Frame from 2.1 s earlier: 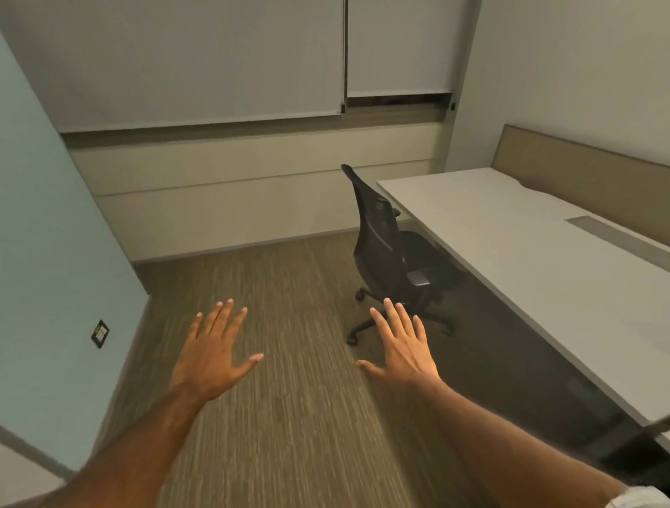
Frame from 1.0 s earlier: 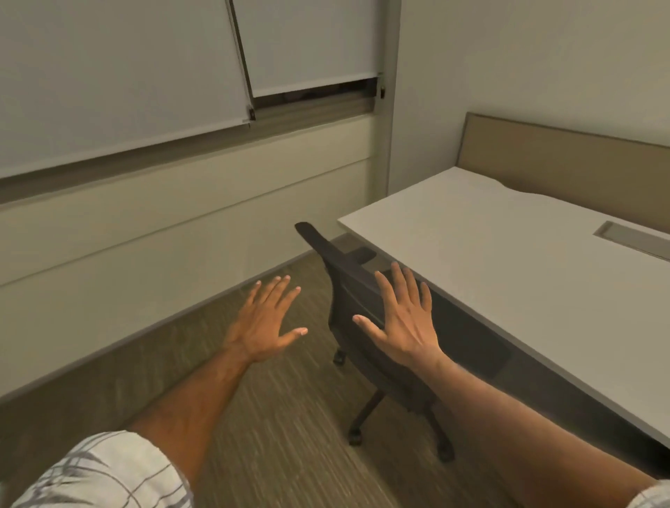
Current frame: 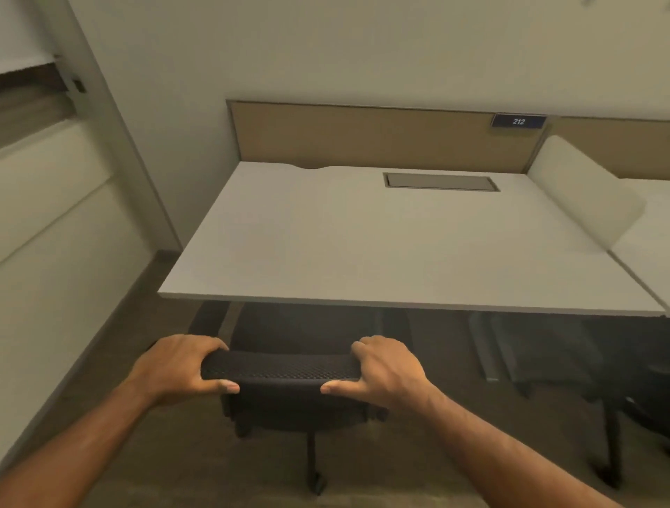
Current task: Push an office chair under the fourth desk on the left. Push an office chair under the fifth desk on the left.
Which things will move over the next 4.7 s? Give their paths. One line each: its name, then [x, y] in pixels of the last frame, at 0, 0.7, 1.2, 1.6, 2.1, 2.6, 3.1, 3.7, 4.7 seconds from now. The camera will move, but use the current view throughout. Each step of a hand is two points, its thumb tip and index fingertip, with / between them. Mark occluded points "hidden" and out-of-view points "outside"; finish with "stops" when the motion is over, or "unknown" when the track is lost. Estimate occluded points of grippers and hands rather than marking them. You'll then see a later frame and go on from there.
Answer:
black mesh office chair: [295, 385] [327, 404] [348, 397] [369, 373] [387, 356] [395, 351] [401, 332] stops
left hand: [238, 387]/[228, 359] [287, 410]/[271, 373] [319, 372]/[314, 342] [366, 337]/[353, 318] [418, 317]/[392, 301] [442, 309]/[410, 299] [538, 309]/[523, 265] outside outside
right hand: [321, 390]/[367, 372] [377, 422]/[422, 402] [402, 411]/[435, 391] [444, 355]/[462, 345] [491, 301]/[507, 323] [512, 289]/[522, 308] [538, 291]/[554, 273] outside outside

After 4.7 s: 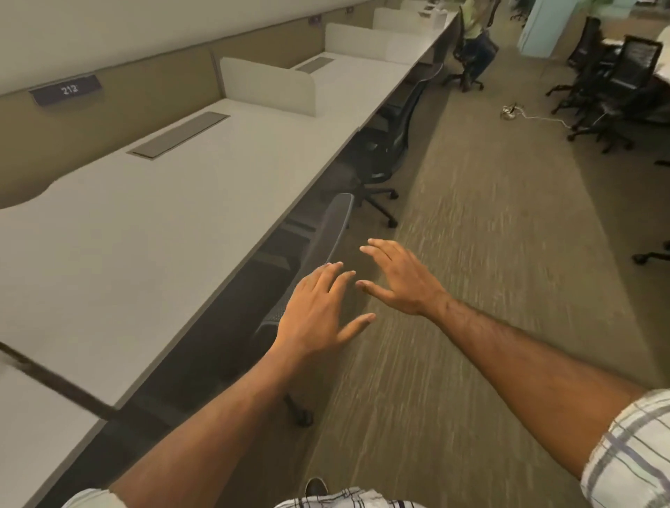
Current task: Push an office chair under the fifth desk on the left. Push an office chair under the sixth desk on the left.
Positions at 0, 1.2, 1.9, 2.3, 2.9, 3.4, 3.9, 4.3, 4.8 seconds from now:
black mesh office chair: [298, 283] [288, 324] [293, 292] [287, 278] [281, 275] [284, 272] [298, 238] stops
left hand: [374, 314]/[349, 271] [341, 248]/[307, 262] [311, 219]/[284, 230] [308, 197]/[283, 213] [308, 188]/[283, 204] [312, 190]/[289, 192] [382, 196]/[372, 175] [428, 198]/[414, 181] [469, 170]/[455, 158]
right hand: [359, 283]/[367, 251] [338, 210]/[348, 216] [323, 186]/[329, 195] [316, 170]/[321, 181] [316, 161]/[321, 171] [330, 161]/[325, 164] [405, 183]/[404, 168] [467, 193]/[468, 182] [509, 171]/[510, 162]

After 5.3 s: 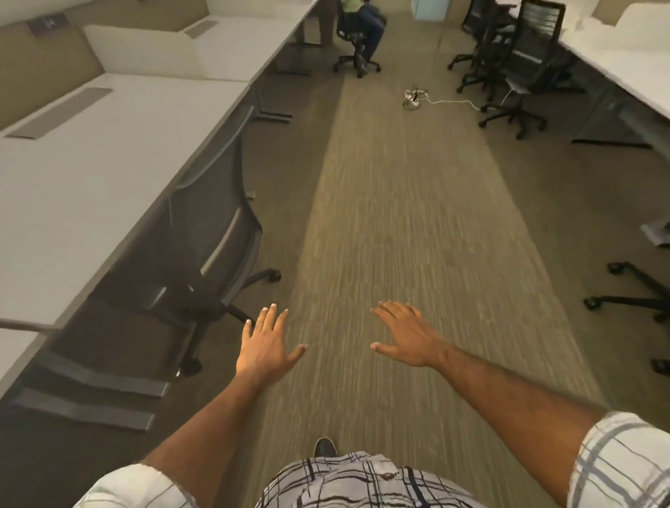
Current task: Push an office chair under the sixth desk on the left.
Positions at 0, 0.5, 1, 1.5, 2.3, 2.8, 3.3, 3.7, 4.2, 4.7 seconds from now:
black mesh office chair: [204, 246] [204, 246] [204, 246] [225, 245] [225, 245] [232, 242] [239, 227] [231, 216] [219, 203] [217, 203]
left hand: [305, 332]/[282, 299] [266, 173]/[237, 147] [220, 148]/[189, 160] [227, 144]/[205, 166] [242, 122]/[213, 147] [246, 116]/[220, 142] [240, 112]/[213, 133] [222, 99]/[201, 124] [210, 92]/[193, 116] [210, 96]/[193, 118]
right hand: [370, 335]/[372, 299] [318, 198]/[316, 176] [245, 125]/[233, 106] [221, 127]/[235, 138] [235, 105]/[244, 116] [239, 102]/[246, 115] [237, 94]/[243, 109] [225, 89]/[233, 97] [213, 79]/[220, 94] [214, 82]/[218, 95]

